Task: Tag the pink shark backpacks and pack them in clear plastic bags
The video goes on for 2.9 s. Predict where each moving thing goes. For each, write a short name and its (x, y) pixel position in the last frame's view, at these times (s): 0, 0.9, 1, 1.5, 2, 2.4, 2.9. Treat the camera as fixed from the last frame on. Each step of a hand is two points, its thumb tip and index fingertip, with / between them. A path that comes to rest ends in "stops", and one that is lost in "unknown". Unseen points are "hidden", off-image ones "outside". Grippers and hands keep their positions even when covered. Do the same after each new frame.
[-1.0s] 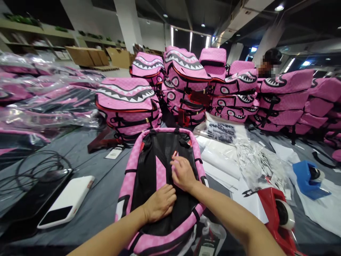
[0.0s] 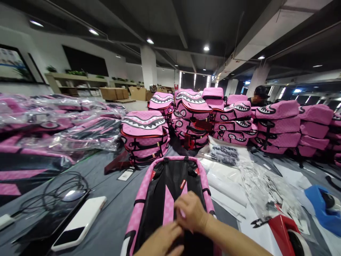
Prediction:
pink shark backpack: (172, 213) (174, 197) stops
clear plastic bag: (224, 154) (224, 154) (224, 154) (222, 154) (218, 152) (224, 155) (197, 179)
left hand: (175, 227)/(179, 216) (178, 184)/(176, 172) (181, 188)/(182, 177) unknown
right hand: (175, 214)/(173, 209) (181, 187)/(182, 177) (192, 179)/(189, 173) (217, 164)/(218, 165) (225, 147)/(227, 147) (205, 142)/(207, 151) (191, 179)/(194, 191)

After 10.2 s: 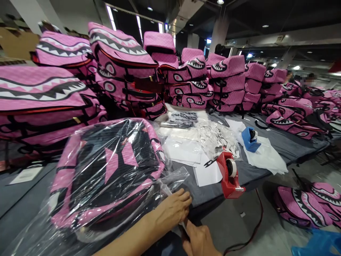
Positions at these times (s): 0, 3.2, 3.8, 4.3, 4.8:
clear plastic bag: (107, 181) (127, 196) (116, 192) (115, 185) (115, 182)
left hand: (184, 213)/(184, 215) outside unknown

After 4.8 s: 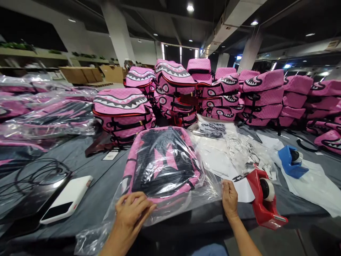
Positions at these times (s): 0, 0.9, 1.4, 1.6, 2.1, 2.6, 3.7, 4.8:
strip of clear tape: hidden (279, 217) (281, 218) (279, 226) (171, 193) (180, 182) hidden hidden
strip of clear tape: hidden hidden hidden hidden hidden hidden (284, 215) (175, 213)
right hand: (225, 181)/(221, 185) (287, 210)/(283, 218) (285, 214)/(285, 224) (278, 228)/(278, 244) (173, 206)/(181, 199) (181, 186)/(178, 180) (284, 206)/(285, 209) (170, 214)/(181, 217)

